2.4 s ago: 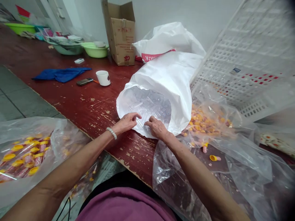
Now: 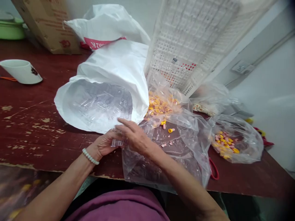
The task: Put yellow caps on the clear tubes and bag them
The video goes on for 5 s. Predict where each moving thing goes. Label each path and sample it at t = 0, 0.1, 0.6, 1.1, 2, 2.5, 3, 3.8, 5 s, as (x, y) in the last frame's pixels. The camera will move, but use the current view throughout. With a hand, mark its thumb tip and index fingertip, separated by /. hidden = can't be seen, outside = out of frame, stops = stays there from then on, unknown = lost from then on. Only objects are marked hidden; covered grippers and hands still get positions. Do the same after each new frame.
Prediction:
first bunch of clear tubes: (118, 139) (120, 137) (134, 140) (139, 144) (130, 144) (131, 142) (136, 143) (127, 143) (134, 141)
yellow cap with pink insert: (171, 130) (171, 130) (164, 129) (150, 132) (129, 134) (128, 133) (135, 135) (126, 134) (134, 135)
yellow cap with pink insert: (164, 124) (164, 124) (164, 124) (164, 124) (164, 124) (163, 124) (157, 130) (132, 136) (138, 137)
yellow cap with pink insert: hidden hidden hidden hidden hidden hidden hidden (155, 126) (137, 139)
right hand: (128, 134)/(120, 127) (151, 132)/(144, 127) (164, 131)/(164, 127) (152, 135)/(153, 133) (145, 146)/(144, 140) (164, 128)/(162, 124) (157, 132)/(160, 129) (160, 126)/(159, 124) (154, 143)/(148, 137)

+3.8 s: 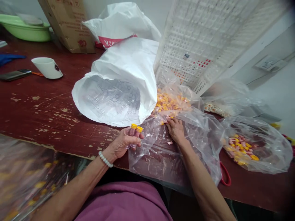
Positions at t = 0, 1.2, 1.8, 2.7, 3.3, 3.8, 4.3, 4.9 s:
first bunch of clear tubes: (134, 134) (141, 134) (138, 135) (110, 132) hidden hidden hidden hidden
yellow cap with pink insert: (134, 126) (141, 128) (140, 130) (104, 127) hidden hidden hidden hidden
yellow cap with pink insert: (139, 130) (146, 131) (143, 136) (109, 132) hidden hidden hidden hidden
yellow cap with pink insert: (163, 123) (144, 135) (141, 138) (119, 130) hidden hidden hidden hidden
yellow cap with pink insert: hidden hidden (162, 131) (115, 134) hidden hidden hidden hidden
left hand: (141, 141)/(142, 136) (146, 144)/(144, 136) (140, 143)/(142, 137) (113, 141)/(113, 131) unknown
right hand: (168, 123)/(167, 121) (161, 138)/(155, 132) (164, 132)/(162, 127) unknown

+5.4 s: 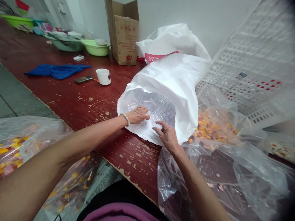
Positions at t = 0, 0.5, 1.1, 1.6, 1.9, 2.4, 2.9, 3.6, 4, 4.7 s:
second bunch of clear tubes: hidden (147, 128) (114, 134) (122, 136) (135, 141) (149, 147) (149, 151) (178, 174) (179, 178) (177, 177)
yellow cap with pink insert: hidden hidden hidden hidden hidden hidden hidden (212, 169) (194, 176) (191, 183)
left hand: (142, 117)/(146, 120) (148, 134)/(151, 122) (126, 136)/(121, 133) (132, 141)/(130, 136) (142, 147)/(138, 137) (162, 157)/(158, 141) (162, 160)/(155, 143) (187, 190)/(188, 172) (188, 197)/(187, 178) (180, 196)/(184, 184)
right hand: (155, 127)/(156, 123) (149, 129)/(149, 120) (135, 121)/(137, 116) (133, 134)/(135, 129) (143, 141)/(140, 133) (221, 160)/(214, 153) unknown

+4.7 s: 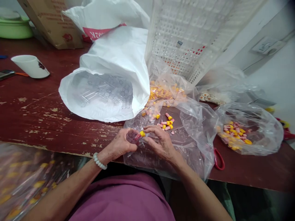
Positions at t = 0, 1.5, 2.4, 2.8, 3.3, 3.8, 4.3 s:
second bunch of clear tubes: (133, 136) (137, 139) (135, 139) (136, 142) (137, 144) (134, 144) (130, 145)
yellow cap with pink insert: (141, 134) (144, 137) (143, 135) (141, 137) (141, 138) (140, 141) (139, 142)
left hand: (136, 147)/(139, 139) (141, 150)/(143, 141) (139, 149)/(141, 137) (136, 145)/(141, 135) (136, 144)/(141, 136) (134, 151)/(139, 143) (130, 162)/(138, 153)
right hand: (142, 141)/(143, 133) (150, 127)/(146, 122) (151, 136)/(146, 132) (148, 140)/(144, 140) (145, 143)/(140, 134) (145, 143)/(142, 138) (141, 144)/(137, 140)

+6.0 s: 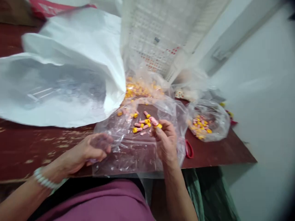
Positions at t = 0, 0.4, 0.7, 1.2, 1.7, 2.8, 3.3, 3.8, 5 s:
second bunch of clear tubes: (101, 144) (102, 143) (101, 142) (105, 144) (110, 149) (107, 149) (113, 147) (103, 141) (104, 139)
yellow cap with pink insert: hidden hidden hidden (116, 136) (121, 144) (115, 146) (120, 145) (110, 136) (111, 134)
yellow cap with pink insert: hidden hidden hidden hidden (124, 136) (109, 141) (115, 141) (105, 133) (105, 131)
yellow cap with pink insert: hidden hidden hidden hidden hidden (135, 129) (132, 129) (129, 130) (107, 139)
yellow cap with pink insert: hidden hidden hidden hidden hidden (137, 118) (137, 118) (137, 118) (149, 119)
left hand: (107, 156)/(113, 142) (111, 152)/(112, 138) (112, 151)/(112, 137) (111, 155)/(115, 139) (113, 161)/(119, 148) (109, 163)/(114, 151) (112, 160)/(117, 149) (109, 154)/(112, 142) (109, 150)/(111, 139)
right hand: (159, 127)/(160, 123) (189, 117)/(192, 111) (141, 125)/(138, 123) (129, 139)/(118, 132) (136, 120)/(135, 108) (113, 140)/(114, 132) (132, 118)/(128, 113) (130, 133)/(128, 127) (150, 120)/(150, 119)

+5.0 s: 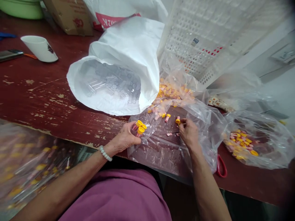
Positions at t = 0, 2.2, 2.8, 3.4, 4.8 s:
third bunch of clear tubes: hidden hidden hidden (112, 87) (107, 113)
right hand: (179, 122)/(178, 121) (108, 123)/(102, 116) (125, 89)/(112, 77) (118, 89)/(112, 86) (101, 120)/(105, 104)

